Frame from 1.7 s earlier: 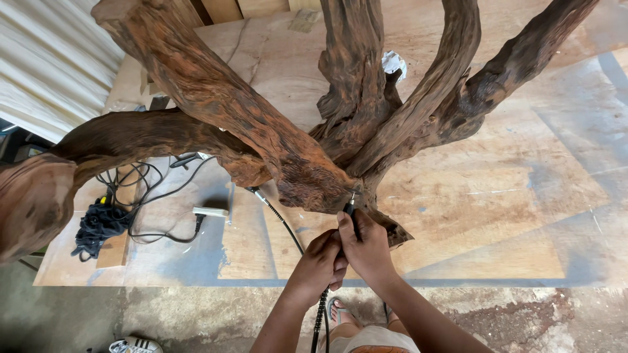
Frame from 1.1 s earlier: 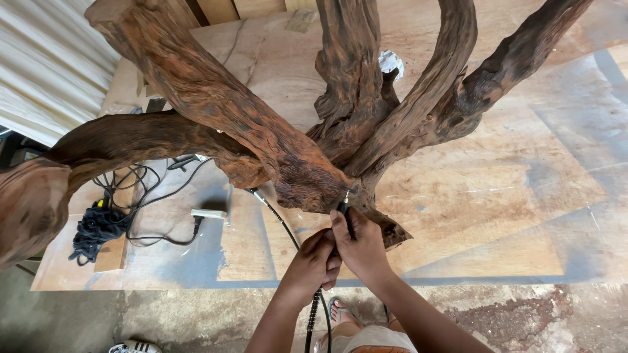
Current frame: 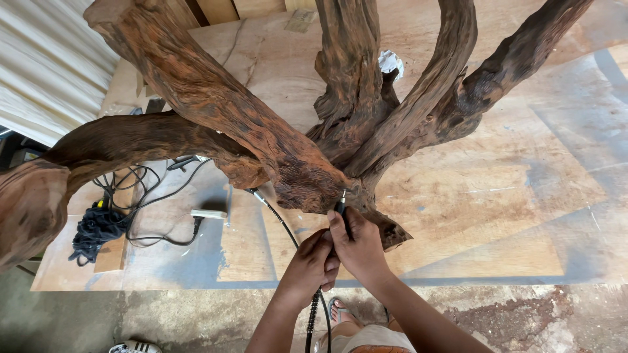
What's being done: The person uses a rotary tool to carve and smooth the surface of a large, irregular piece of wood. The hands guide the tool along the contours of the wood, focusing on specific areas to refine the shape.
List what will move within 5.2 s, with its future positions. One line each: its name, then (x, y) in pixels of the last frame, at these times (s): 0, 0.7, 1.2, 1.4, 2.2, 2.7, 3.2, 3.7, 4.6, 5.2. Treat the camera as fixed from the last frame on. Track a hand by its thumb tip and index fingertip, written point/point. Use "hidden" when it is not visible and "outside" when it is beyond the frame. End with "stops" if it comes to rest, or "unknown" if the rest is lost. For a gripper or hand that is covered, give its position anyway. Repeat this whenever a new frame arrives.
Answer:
black rotary tool handpiece with flexible shaft: (341, 211) (360, 212) (353, 215) (349, 216) (353, 216) (354, 215) (351, 214) (347, 213) (349, 212) (354, 210)
left hand: (333, 238)/(336, 252) (357, 248)/(368, 234) (354, 255)/(362, 248) (347, 246)/(351, 250) (345, 251)/(354, 248) (345, 242)/(356, 247) (345, 241)/(354, 249) (340, 245)/(349, 248) (340, 240)/(344, 250) (351, 247)/(359, 246)
right hand: (331, 215)/(341, 233) (355, 217)/(366, 234) (346, 220)/(353, 237) (341, 221)/(353, 239) (344, 219)/(355, 238) (346, 220)/(358, 239) (344, 219)/(354, 235) (339, 218)/(351, 235) (340, 216)/(353, 235) (347, 214)/(358, 233)

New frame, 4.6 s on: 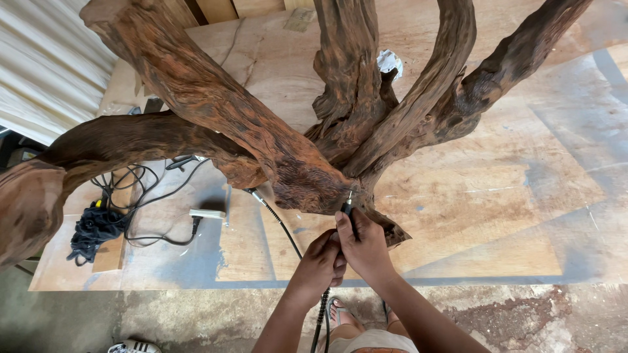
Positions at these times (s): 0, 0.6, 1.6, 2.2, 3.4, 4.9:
black rotary tool handpiece with flexible shaft: (347, 212) (353, 210) (360, 209) (352, 211) (361, 212) (355, 214)
left hand: (339, 239)/(343, 250) (350, 247)/(358, 246) (359, 239)/(369, 218) (358, 254)/(356, 225) (360, 236)/(373, 226) (351, 254)/(361, 223)
right hand: (338, 216)/(352, 235) (346, 214)/(357, 233) (356, 214)/(363, 228) (347, 217)/(352, 223) (359, 215)/(354, 222) (351, 219)/(350, 228)

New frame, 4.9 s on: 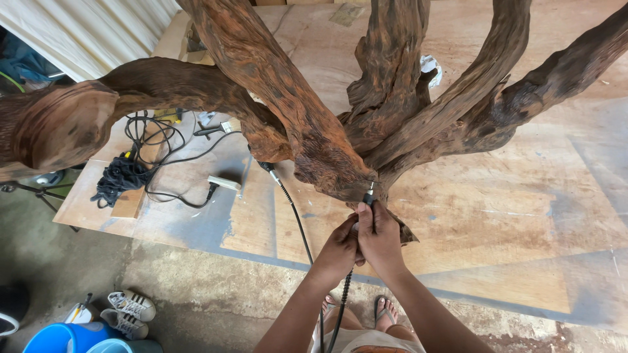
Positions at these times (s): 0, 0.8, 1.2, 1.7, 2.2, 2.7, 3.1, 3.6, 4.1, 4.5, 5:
black rotary tool handpiece with flexible shaft: (368, 202) (368, 201) (367, 203) (365, 203) (362, 201) (363, 202) (359, 201) (354, 198) stops
left hand: (356, 239)/(372, 213) (352, 228)/(367, 220) (348, 229)/(364, 221) (345, 224)/(364, 224) (342, 233)/(359, 211) (344, 229)/(365, 215) (339, 228)/(361, 215) (337, 222)/(357, 216) (337, 219)/(355, 218) (335, 219)/(354, 215) (335, 222)/(352, 220)
right hand: (363, 205)/(360, 215) (365, 203)/(358, 213) (365, 203)/(356, 213) (362, 204)/(353, 214) (354, 203)/(350, 218) (357, 205)/(352, 221) (352, 204)/(345, 215) (346, 201)/(341, 217) stops

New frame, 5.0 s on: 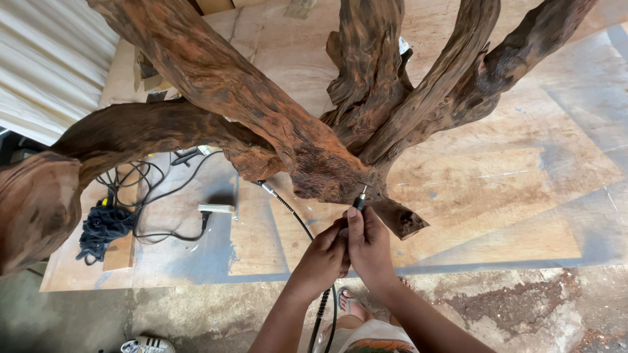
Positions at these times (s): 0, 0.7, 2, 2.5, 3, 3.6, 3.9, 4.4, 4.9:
right hand: (351, 211)/(346, 223) (348, 210)/(343, 224) (344, 212)/(344, 227) (343, 212)/(348, 233) (346, 213)/(354, 233) (345, 212)/(351, 233) (346, 211)/(352, 231) (346, 210)/(356, 232) (347, 210)/(357, 232)

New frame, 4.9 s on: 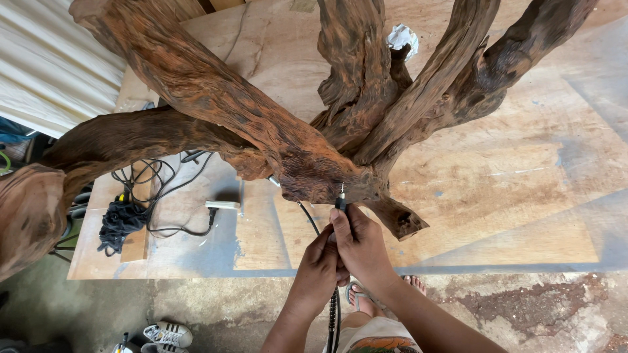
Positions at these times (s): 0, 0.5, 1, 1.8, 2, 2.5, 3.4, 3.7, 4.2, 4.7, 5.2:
left hand: (338, 231)/(356, 237) (338, 233)/(357, 232) (339, 232)/(357, 239) (347, 235)/(364, 241) (346, 233)/(361, 243) (343, 236)/(362, 232) (345, 241)/(362, 238) (348, 241)/(364, 233) (346, 239)/(363, 226) (343, 238)/(359, 239) (344, 241)/(360, 237)

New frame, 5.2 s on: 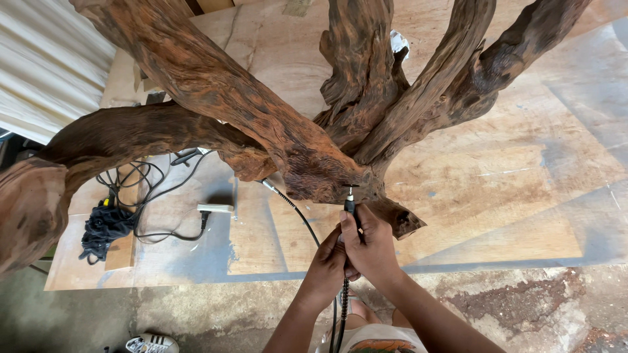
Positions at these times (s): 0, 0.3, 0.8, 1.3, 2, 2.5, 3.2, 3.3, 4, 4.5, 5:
left hand: (349, 240)/(365, 235) (348, 238)/(364, 234) (349, 235)/(366, 233) (350, 237)/(367, 231) (349, 241)/(365, 233) (350, 241)/(366, 233) (349, 245)/(366, 227) (348, 244)/(364, 223) (347, 245)/(363, 223) (345, 246)/(361, 229) (343, 242)/(355, 223)

